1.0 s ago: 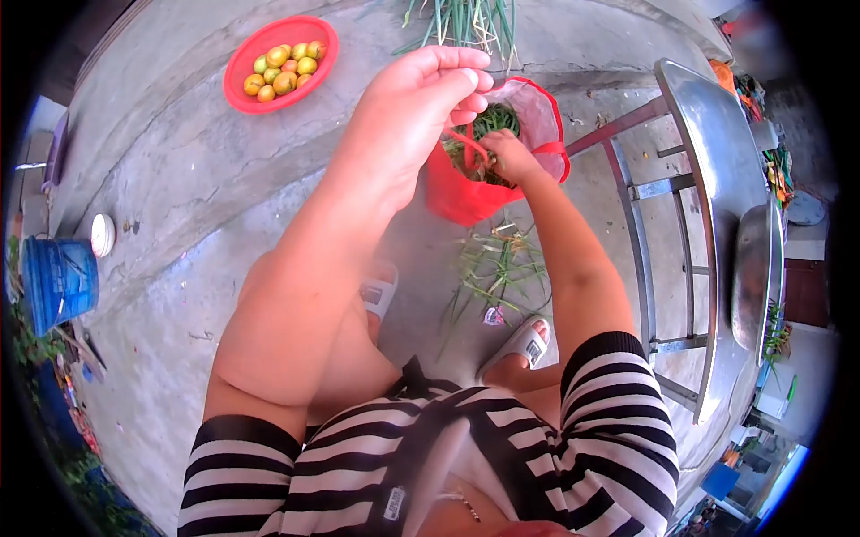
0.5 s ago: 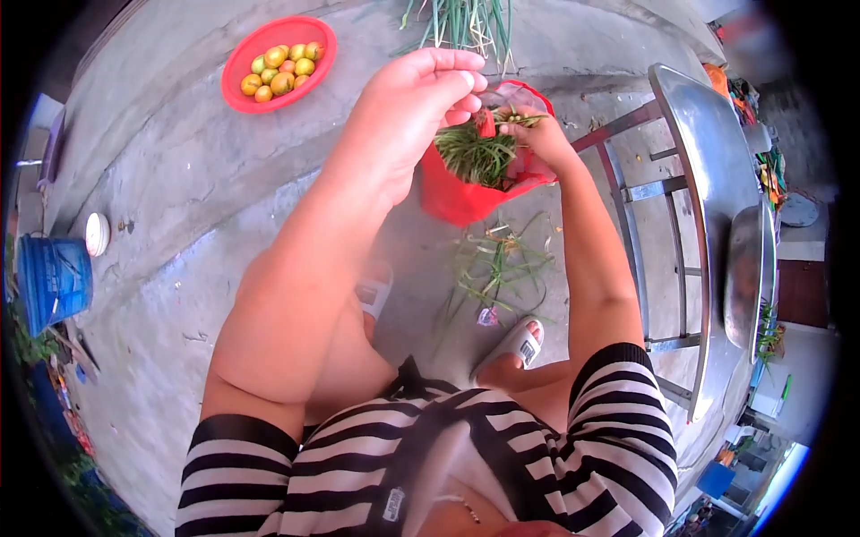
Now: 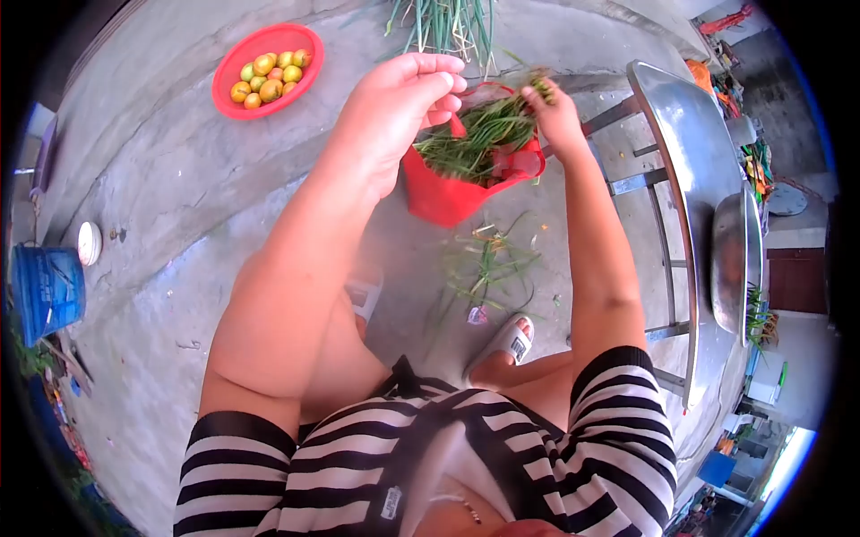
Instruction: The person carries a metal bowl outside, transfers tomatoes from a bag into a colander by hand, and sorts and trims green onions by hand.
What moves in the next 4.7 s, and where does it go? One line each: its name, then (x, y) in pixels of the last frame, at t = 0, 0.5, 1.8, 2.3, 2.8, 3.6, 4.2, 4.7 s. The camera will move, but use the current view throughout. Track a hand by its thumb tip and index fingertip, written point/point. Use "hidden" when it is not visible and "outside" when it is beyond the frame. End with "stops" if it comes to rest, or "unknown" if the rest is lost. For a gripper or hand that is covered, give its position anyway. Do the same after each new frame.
bunch of green onions: (490, 130) (550, 97) (482, 223) (469, 198) (510, 236) (545, 255) (521, 250) (534, 263)
leafy green sprig: hidden hidden (587, 245) (661, 243) (648, 249) (683, 244) (676, 227) hidden
left hand: (451, 76)/(460, 70) (503, 113)/(483, 77) (507, 157)/(502, 163) (472, 131)/(471, 142) (559, 223)/(550, 210) (579, 265)/(580, 238) (558, 248)/(554, 236) (570, 262)/(563, 248)
right hand: (524, 89)/(525, 82) (610, 48)/(599, 55) (593, 250)/(592, 241) (683, 259)/(674, 253) (675, 248)/(671, 243) (709, 259)/(708, 251) (705, 246)/(702, 242) (581, 259)/(579, 251)

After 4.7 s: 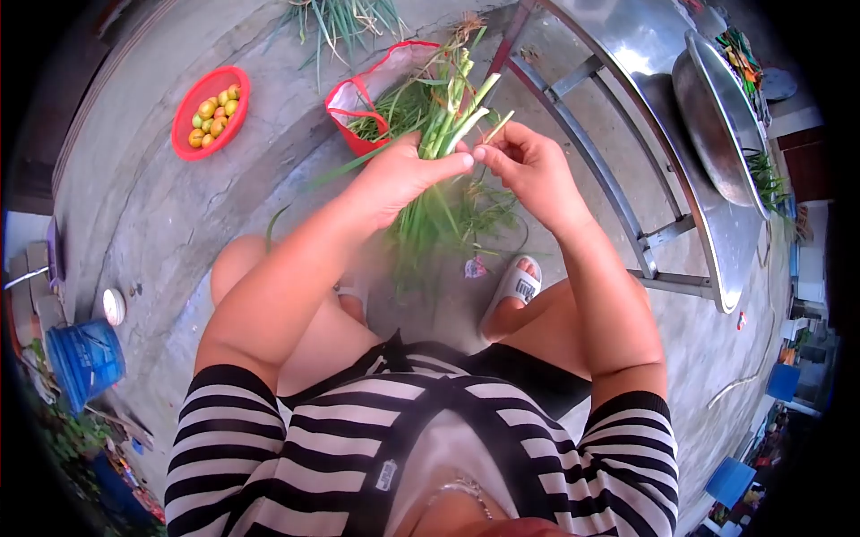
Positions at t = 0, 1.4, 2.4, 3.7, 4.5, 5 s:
bunch of green onions: (430, 175) (407, 189) (416, 188) (349, 150) (426, 179) (334, 121)
thin green onion stalk: (484, 154) (462, 139) (504, 141) (658, 118) (501, 177) (569, 154)
left hand: (466, 159)/(463, 150) (449, 154)/(447, 154) (458, 161)/(457, 158) (381, 140)/(379, 135) (459, 143)/(462, 142) (375, 110)/(369, 103)
right hand: (479, 152)/(481, 147) (468, 138)/(466, 139) (507, 109)/(496, 113) (704, 113)/(693, 115) (471, 131)/(472, 134) (543, 108)/(545, 115)

